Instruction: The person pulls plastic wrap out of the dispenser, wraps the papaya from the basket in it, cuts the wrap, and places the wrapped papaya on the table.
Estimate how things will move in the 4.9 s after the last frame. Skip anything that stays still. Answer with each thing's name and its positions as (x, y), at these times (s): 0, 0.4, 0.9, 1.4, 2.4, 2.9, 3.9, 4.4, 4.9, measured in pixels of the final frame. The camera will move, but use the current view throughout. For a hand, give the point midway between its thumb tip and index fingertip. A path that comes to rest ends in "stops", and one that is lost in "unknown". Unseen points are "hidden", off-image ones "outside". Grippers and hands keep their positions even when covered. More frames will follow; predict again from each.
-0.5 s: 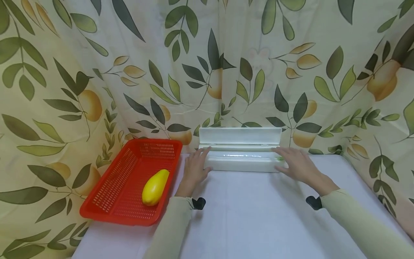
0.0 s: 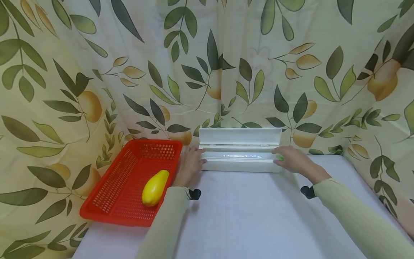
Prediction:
clear plastic wrap sheet: (241, 155) (241, 155) (240, 156) (240, 154) (240, 150) (241, 149) (241, 145) (242, 143) (242, 141)
left hand: (213, 156) (213, 158) (213, 157) (212, 154) (210, 144) (210, 141) (208, 137) (207, 132) (205, 127)
right hand: (280, 158) (280, 159) (281, 159) (282, 155) (288, 147) (286, 148) (289, 140) (293, 134) (295, 128)

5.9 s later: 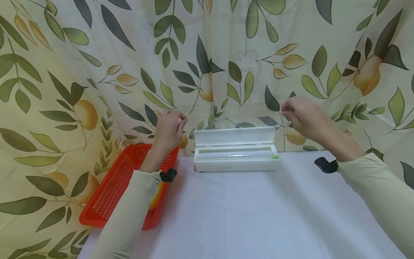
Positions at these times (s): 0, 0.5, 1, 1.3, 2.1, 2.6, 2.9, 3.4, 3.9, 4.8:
clear plastic wrap sheet: (235, 136) (235, 137) (238, 143) (239, 150) (238, 183) (238, 194) (237, 194) (235, 194) (236, 195) (237, 198)
left hand: (194, 120) (191, 121) (190, 131) (188, 142) (189, 211) (194, 232) (193, 237) (195, 237) (198, 238) (201, 241)
right hand: (290, 114) (295, 116) (307, 132) (310, 145) (312, 225) (301, 245) (299, 242) (290, 230) (286, 233) (286, 232)

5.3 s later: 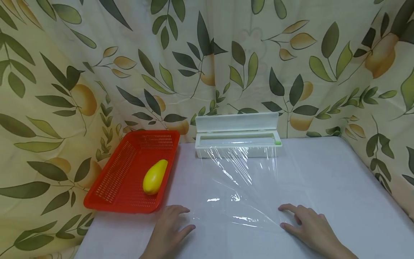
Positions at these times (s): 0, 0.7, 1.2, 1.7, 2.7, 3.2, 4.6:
yellow papaya: (155, 177) (155, 177) (155, 177) (155, 177) (155, 179) (155, 179) (144, 152)
left hand: (201, 220) (192, 193) (182, 179) (163, 153) (168, 169) (171, 174) (154, 147)

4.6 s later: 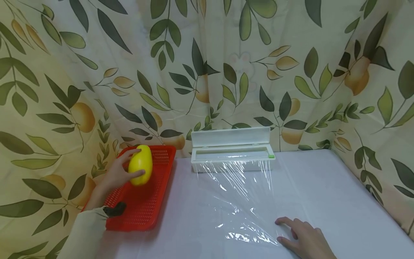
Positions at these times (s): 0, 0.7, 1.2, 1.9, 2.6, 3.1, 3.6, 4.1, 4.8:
yellow papaya: (140, 165) (165, 155) (190, 162) (217, 173) (231, 186) (234, 194) stops
left hand: (151, 161) (175, 153) (201, 161) (226, 172) (238, 188) (241, 196) (242, 198) (243, 198) (241, 194)

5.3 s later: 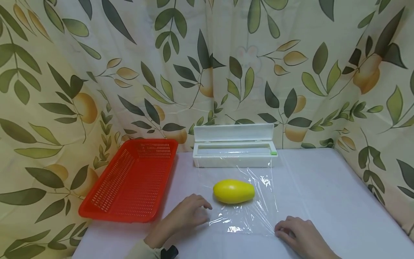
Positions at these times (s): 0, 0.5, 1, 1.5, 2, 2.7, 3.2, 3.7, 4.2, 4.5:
clear plastic wrap sheet: (235, 196) (235, 196) (236, 194) (236, 189) (237, 182) (237, 178) stops
left hand: (219, 213) (204, 228) (202, 225) (202, 208) (206, 185) (209, 171) (208, 174) (209, 179) stops
right hand: (282, 234) (285, 237) (289, 234) (291, 218) (287, 193) (281, 177) (280, 180) (278, 184) (278, 186) (279, 183)

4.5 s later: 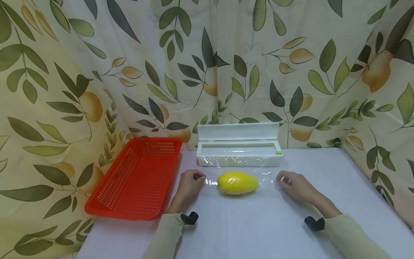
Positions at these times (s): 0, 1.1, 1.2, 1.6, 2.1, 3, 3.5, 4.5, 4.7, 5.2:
yellow papaya: (237, 183) (237, 183) (237, 183) (237, 183) (237, 183) (235, 184) (236, 179) (235, 174) stops
clear plastic wrap sheet: (241, 176) (240, 178) (240, 178) (240, 178) (240, 178) (238, 175) (239, 172) (239, 170) stops
left hand: (213, 178) (214, 173) (214, 171) (221, 175) (229, 182) (234, 183) (235, 176) (237, 171) (239, 173) (239, 169)
right hand: (284, 183) (283, 179) (283, 178) (269, 183) (257, 186) (249, 184) (249, 177) (252, 173) (253, 175) (254, 171)

